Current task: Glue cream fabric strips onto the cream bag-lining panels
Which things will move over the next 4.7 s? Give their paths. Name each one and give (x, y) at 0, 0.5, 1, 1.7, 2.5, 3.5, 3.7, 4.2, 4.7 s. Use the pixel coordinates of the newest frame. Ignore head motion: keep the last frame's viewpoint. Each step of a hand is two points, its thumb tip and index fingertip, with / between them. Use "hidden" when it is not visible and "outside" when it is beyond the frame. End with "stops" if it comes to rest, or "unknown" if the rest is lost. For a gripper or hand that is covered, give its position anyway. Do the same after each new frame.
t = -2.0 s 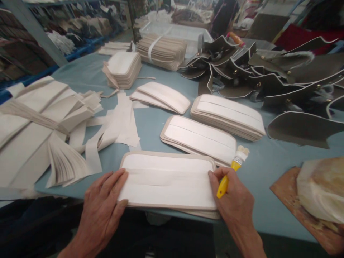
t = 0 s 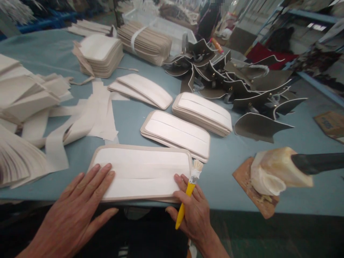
yellow-handled glue brush: (189, 193) (194, 192) (155, 191) (166, 182) (184, 184) (187, 184) (188, 184) (190, 184) (234, 175)
left hand: (116, 211)/(116, 174) (110, 210)/(105, 174) (142, 212)/(143, 175) (139, 212)/(139, 174) (110, 211)/(93, 167) (137, 197)/(132, 171) (132, 199)/(130, 170) (115, 202)/(118, 189) (125, 157)/(125, 144)
right hand: (171, 206)/(175, 196) (175, 202)/(179, 193) (130, 215)/(136, 197) (150, 205)/(152, 183) (166, 200)/(169, 183) unknown

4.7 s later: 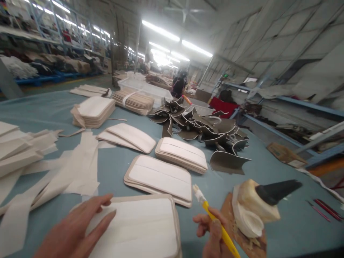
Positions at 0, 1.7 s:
yellow-handled glue brush: (214, 221) (185, 241)
cream lining panel: (160, 176) (121, 230)
left hand: (107, 215)/(109, 199) (61, 232)/(59, 226)
right hand: (218, 220)/(210, 212) (169, 256)/(164, 251)

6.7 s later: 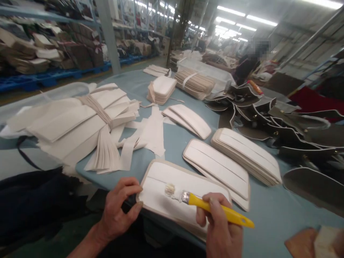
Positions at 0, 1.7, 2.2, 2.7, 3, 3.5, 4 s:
yellow-handled glue brush: (207, 206) (269, 218) (285, 232) (219, 212) (180, 181) (191, 186) (270, 224)
right hand: (214, 194)/(204, 203) (276, 210)/(267, 218) (276, 218)/(270, 227) (210, 197)/(207, 212) (182, 171)/(179, 180) (191, 181)/(188, 187) (267, 215)/(261, 219)

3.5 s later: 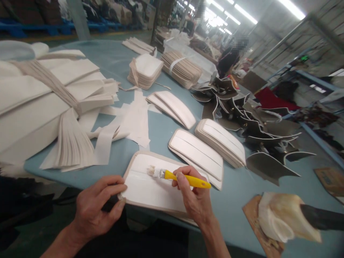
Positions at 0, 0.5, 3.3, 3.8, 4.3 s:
yellow-handled glue brush: (177, 178) (239, 201) hidden hidden (156, 177)
cream fabric strip: (105, 140) (105, 140) (109, 140) (93, 129) (94, 137)
cream fabric strip: hidden hidden (111, 139) (91, 128) (87, 136)
right hand: (177, 173)/(174, 179) (238, 195)/(232, 197) unknown

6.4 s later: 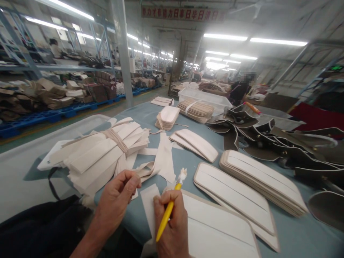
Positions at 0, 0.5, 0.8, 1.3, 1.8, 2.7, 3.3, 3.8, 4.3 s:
yellow-handled glue brush: (171, 204) (199, 219) (210, 230) (202, 235) (194, 234) (236, 238) (195, 210) (191, 208) (189, 207)
cream fabric strip: (152, 211) (175, 223) (182, 233) (177, 238) (170, 235) (205, 242) (181, 225) (178, 223) (177, 223)
cream fabric strip: (152, 211) (175, 223) (182, 233) (176, 237) (168, 236) outside outside (133, 232) (146, 238)
right hand: (157, 197)/(160, 206) (183, 208)/(186, 223) (195, 218)/(195, 234) (191, 223)/(189, 233) (181, 223)/(181, 232) (215, 227)/(223, 239) (182, 211)/(188, 216) (180, 210)/(185, 214) (180, 208)/(184, 211)

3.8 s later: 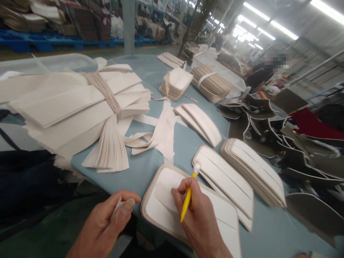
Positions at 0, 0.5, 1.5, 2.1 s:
yellow-handled glue brush: (190, 192) (187, 191) (187, 187) (197, 196)
cream fabric strip: (117, 211) (133, 220) (146, 197) (152, 192)
left hand: (133, 199)/(136, 206) (145, 212)/(151, 209) (151, 191)/(158, 188) (153, 189)/(159, 188)
right hand: (176, 191)/(181, 197) (176, 189)/(181, 193) (176, 189)/(180, 190) (186, 195)/(188, 196)

